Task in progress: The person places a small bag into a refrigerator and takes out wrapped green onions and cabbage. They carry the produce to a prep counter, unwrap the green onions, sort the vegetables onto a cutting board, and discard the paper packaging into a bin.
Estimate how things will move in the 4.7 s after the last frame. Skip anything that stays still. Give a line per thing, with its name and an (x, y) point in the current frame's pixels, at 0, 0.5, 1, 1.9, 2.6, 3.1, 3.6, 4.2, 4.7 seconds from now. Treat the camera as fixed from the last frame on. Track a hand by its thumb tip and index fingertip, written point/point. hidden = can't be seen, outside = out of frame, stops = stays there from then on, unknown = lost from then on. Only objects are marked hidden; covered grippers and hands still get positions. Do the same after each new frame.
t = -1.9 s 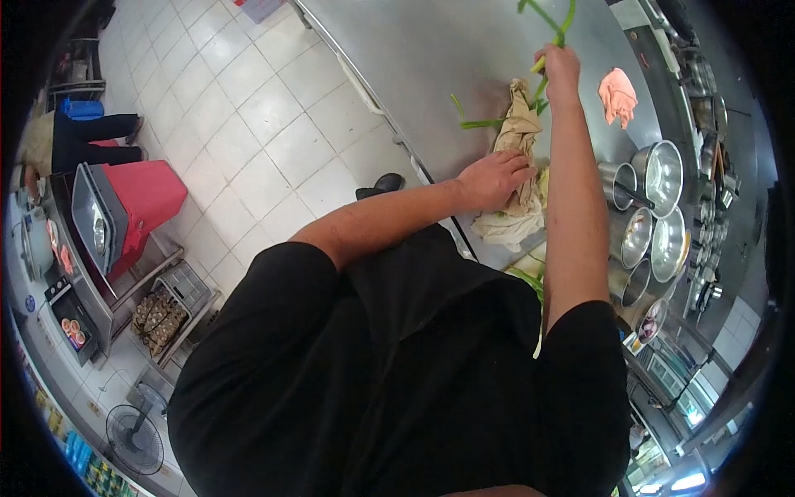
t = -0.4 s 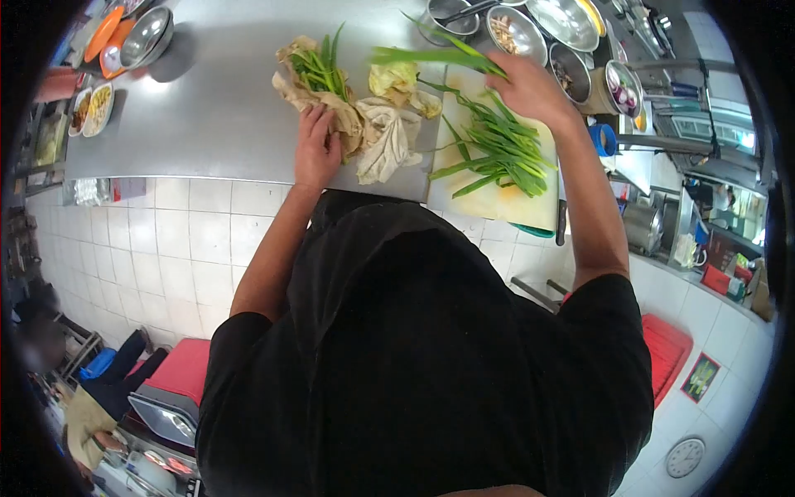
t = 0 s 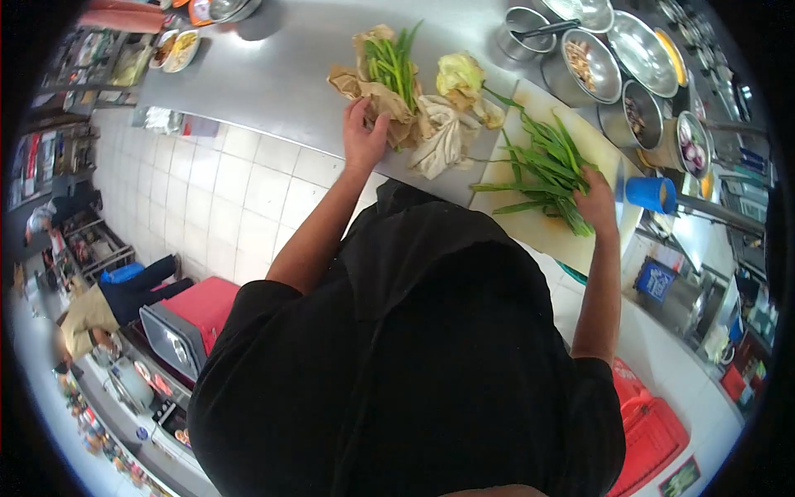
large bunch of green onions: (393, 68) (393, 68) (386, 78) (398, 74) (400, 74) (429, 75) (586, 112) (571, 172) (566, 165)
left hand: (385, 116)/(368, 99) (374, 98)/(362, 98) (359, 101)/(358, 100) (354, 93)/(351, 93) (352, 97)/(349, 96) (343, 103)/(339, 102) (340, 106)/(338, 103) (343, 109)/(338, 104) (349, 100)/(336, 96)
right hand: (580, 189)/(585, 166) (402, 114)/(405, 101) (385, 85)/(406, 73) (390, 78)/(408, 63) (388, 76)/(406, 63) (416, 72)/(416, 65) (582, 124)/(579, 94) (577, 189)/(581, 163) (565, 146)/(571, 128)

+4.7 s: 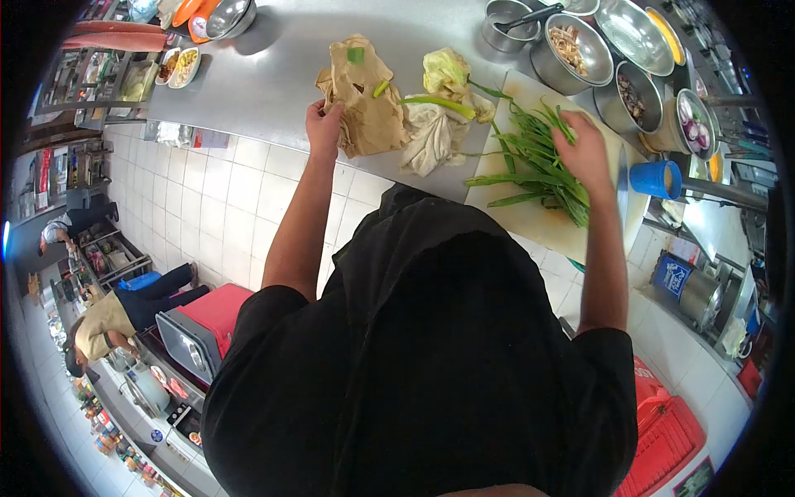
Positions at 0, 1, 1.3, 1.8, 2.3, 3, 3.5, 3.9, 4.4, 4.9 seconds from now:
brown wrapping paper: (363, 101) (357, 101) (358, 106) (345, 119) (347, 120) (358, 120) (361, 129) (365, 128) (369, 123) (370, 123)
off-white cloth: (432, 138) (432, 138) (432, 138) (432, 138) (432, 138) (432, 138) (432, 138) (432, 138) (432, 138) (415, 125)
single green onion stalk: (440, 103) (535, 131) hidden hidden hidden hidden hidden hidden hidden hidden
flat green leaf scrap: (355, 56) (355, 56) (355, 56) (335, 70) (339, 77) (366, 77) (365, 86) (376, 80) (593, 187) hidden
short green onion stem piece: (380, 88) (380, 88) (382, 95) hidden hidden (400, 84) (388, 92) hidden hidden hidden
left hand: (340, 104)/(329, 101) (338, 96)/(330, 93) (336, 100)/(334, 97) (327, 114)/(325, 113) (332, 118)/(329, 114) (336, 114)/(336, 110) (345, 124)/(345, 119) (343, 124)/(342, 118) (348, 116)/(346, 104) (362, 127)/(360, 109)
right hand: (554, 131)/(559, 112) (567, 151)/(566, 140) (386, 93)/(376, 81) (341, 75)/(352, 65) (339, 81)/(357, 70) (380, 89)/(389, 70) (370, 95)/(375, 83) (386, 87)/(390, 90) (589, 178)/(597, 174) (399, 138)/(416, 116)

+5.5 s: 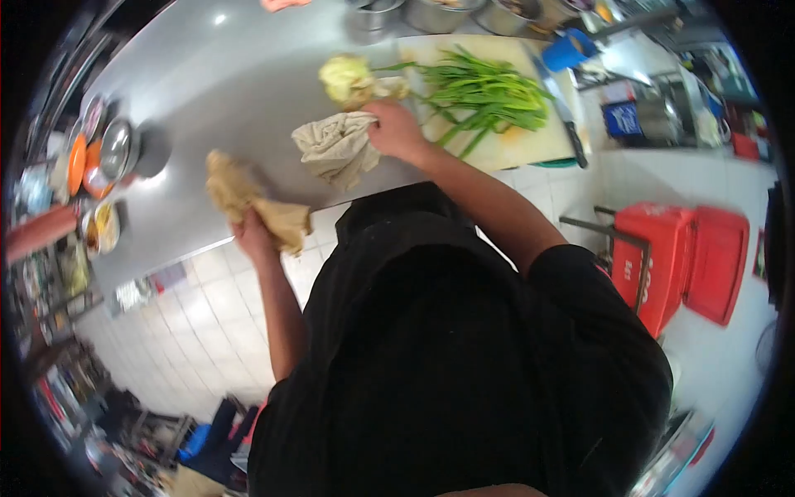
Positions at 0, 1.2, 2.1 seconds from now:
brown wrapping paper: (255, 205) (596, 143) (654, 155)
off-white cloth: (337, 145) (377, 130) (537, 143)
left hand: (251, 205)/(242, 196) (358, 144)/(336, 128) (512, 166)/(506, 144)
right hand: (367, 130)/(361, 112) (599, 145)/(600, 140) (645, 156)/(631, 136)

